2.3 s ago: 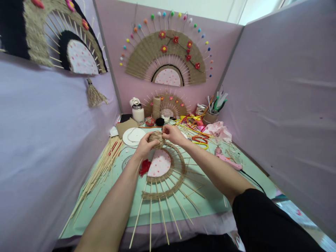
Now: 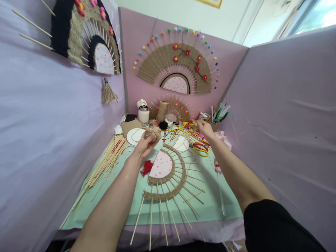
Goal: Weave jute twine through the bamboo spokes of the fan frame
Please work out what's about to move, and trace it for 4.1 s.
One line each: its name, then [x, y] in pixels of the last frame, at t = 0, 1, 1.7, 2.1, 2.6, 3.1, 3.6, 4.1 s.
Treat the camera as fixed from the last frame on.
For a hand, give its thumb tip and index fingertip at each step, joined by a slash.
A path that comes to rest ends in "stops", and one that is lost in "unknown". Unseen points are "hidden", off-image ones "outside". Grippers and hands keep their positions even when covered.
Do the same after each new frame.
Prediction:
ball of jute twine: [153, 135] [167, 139] [166, 140] [163, 138] [166, 140] [172, 130] [177, 122] [177, 122]
loose strand of jute twine: [177, 130] hidden hidden hidden hidden [166, 140] [163, 143] [165, 141]
left hand: [155, 134]/[153, 129] [165, 143]/[164, 133] [164, 143]/[161, 143] [159, 137]/[156, 139] [164, 142]/[159, 142] [158, 136]/[155, 138] [158, 138]/[157, 137] [162, 140]/[160, 137]
right hand: [196, 122]/[197, 125] [168, 134]/[170, 133] [166, 133]/[170, 134] [164, 131]/[162, 132] [166, 136]/[164, 135] unknown

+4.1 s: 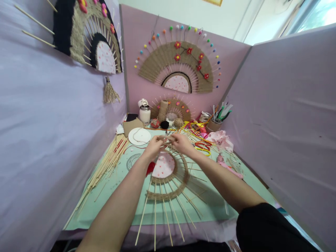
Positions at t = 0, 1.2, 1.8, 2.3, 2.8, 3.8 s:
white flip-lid water bottle: [145, 113] [145, 113] [145, 113] [145, 113] [145, 112] [168, 120]
loose strand of jute twine: [167, 141] [184, 147] stops
left hand: [165, 139]/[163, 137] [136, 122]/[138, 121] [139, 120]/[131, 116] [139, 118]/[130, 116] [138, 119]/[131, 117] [161, 113]/[161, 103]

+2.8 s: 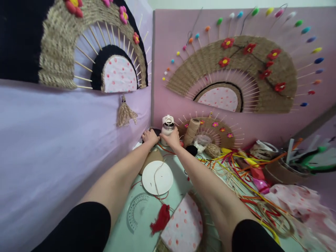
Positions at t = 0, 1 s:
white flip-lid water bottle: [167, 131] [195, 175]
left hand: [160, 136]/[153, 132] [182, 163]/[187, 134]
right hand: [162, 135]/[175, 127] [192, 185]/[193, 155]

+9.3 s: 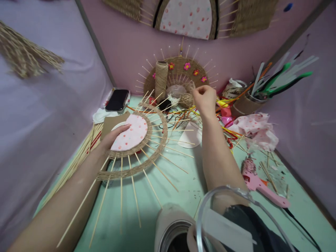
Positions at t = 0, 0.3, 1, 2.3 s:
loose strand of jute twine: [190, 89] [184, 100] [173, 116] [176, 108]
right hand: [192, 90]/[191, 93] [189, 101]/[190, 100] [173, 117]/[174, 118] [183, 108]/[184, 109]

